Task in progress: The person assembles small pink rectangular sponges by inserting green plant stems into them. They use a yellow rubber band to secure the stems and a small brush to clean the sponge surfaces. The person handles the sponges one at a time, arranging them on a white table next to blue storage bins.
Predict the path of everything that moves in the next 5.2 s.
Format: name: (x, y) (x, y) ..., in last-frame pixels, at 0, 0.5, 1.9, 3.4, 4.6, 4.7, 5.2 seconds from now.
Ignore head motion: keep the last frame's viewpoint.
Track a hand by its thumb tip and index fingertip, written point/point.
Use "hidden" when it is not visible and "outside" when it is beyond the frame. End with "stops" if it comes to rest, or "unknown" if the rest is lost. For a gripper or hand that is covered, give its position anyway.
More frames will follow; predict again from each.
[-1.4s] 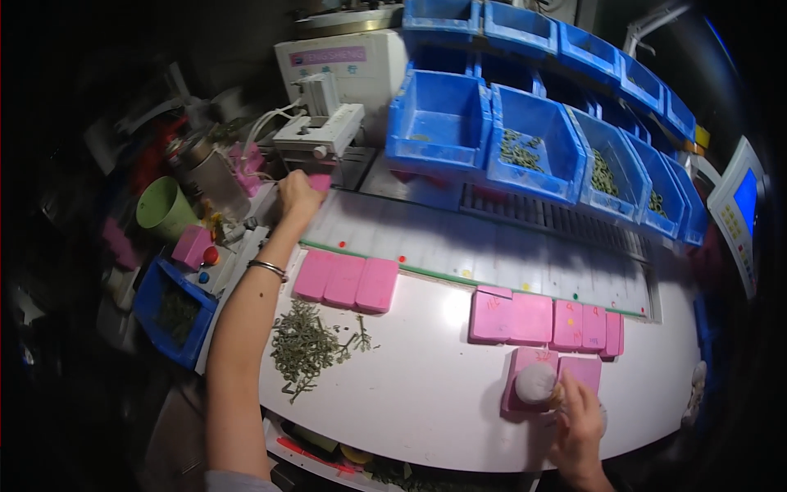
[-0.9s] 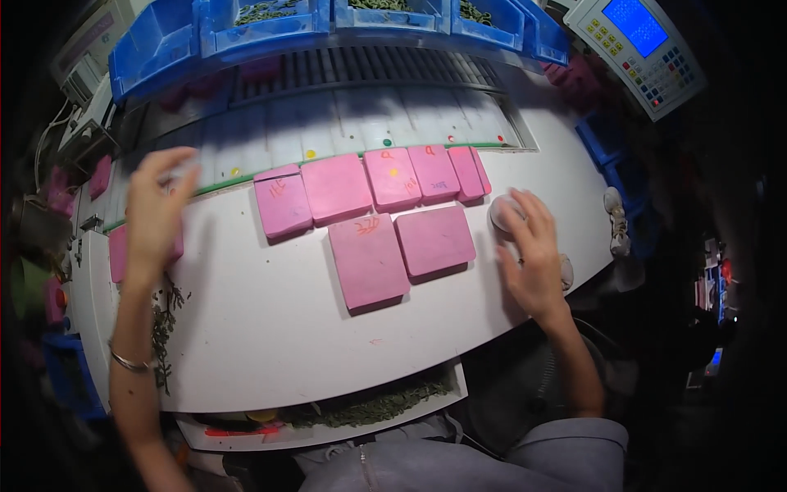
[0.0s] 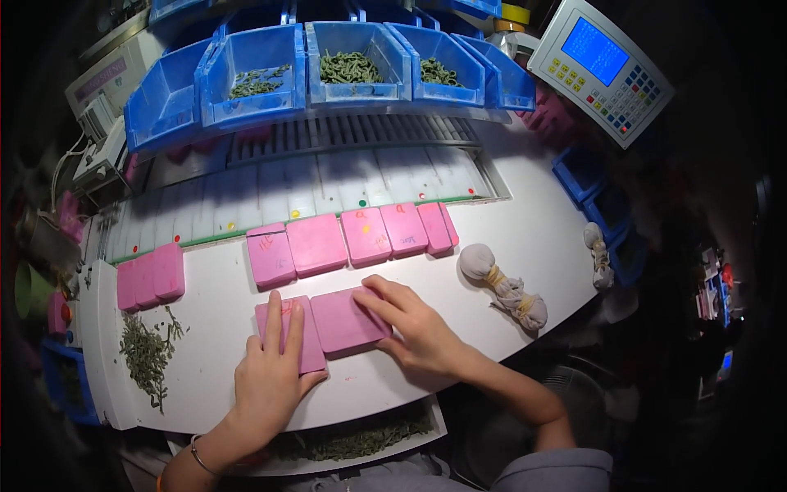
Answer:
pink block marked 220: (290, 335) (256, 339) stops
plain wide pink block: (349, 320) (312, 323) (319, 318) stops
small pink mold with yellow interior: (438, 226) (438, 226) (435, 227) (432, 222) (303, 372) (303, 375) (279, 374)
dark rubber band: (446, 225) (446, 225) hidden hidden (306, 382) (308, 385) (304, 413)
left hand: (316, 379)/(298, 310) (288, 381)/(274, 315) (314, 360)/(287, 301) (316, 361)/(290, 301) (318, 388)/(303, 325) (316, 394)/(302, 329) (322, 413)/(299, 342)
right hand: (381, 342)/(359, 291) (342, 348)/(321, 291) (441, 257)/(428, 195) (447, 252)/(428, 188) (358, 380)/(332, 357) (355, 378)/(331, 358) (327, 415)/(322, 406)

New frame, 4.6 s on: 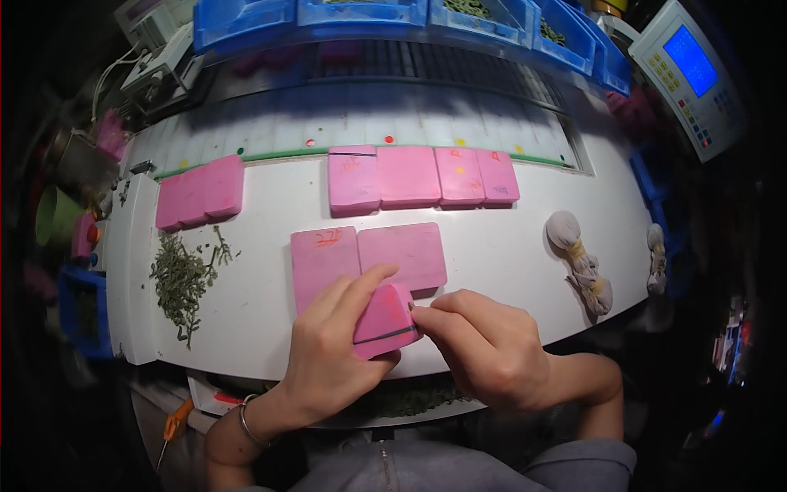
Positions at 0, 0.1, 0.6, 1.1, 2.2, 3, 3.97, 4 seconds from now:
small pink mold with yellow interior: (385, 322) (384, 324) (357, 319) (346, 341) (350, 356) (367, 355) (354, 354) (343, 360)
dark rubber band: (386, 335) (385, 337) (376, 371) (401, 323) stops
green molded piece with stem: hidden hidden hidden hidden (355, 357) (369, 359) (399, 354) (400, 344)
left hand: (388, 341)/(392, 266) (382, 347)/(388, 271) (393, 372)/(375, 284) (336, 344)/(376, 308) (321, 322)/(382, 335) (341, 307)/(387, 349) (323, 296)/(377, 342) (316, 296)/(368, 345)
right hand: (443, 339)/(424, 309) (439, 336)/(421, 310) (399, 375)/(398, 365) (378, 388)/(366, 311) (375, 352)/(372, 317) (396, 345)/(397, 345) (430, 332)/(415, 333) (442, 330)/(423, 329)

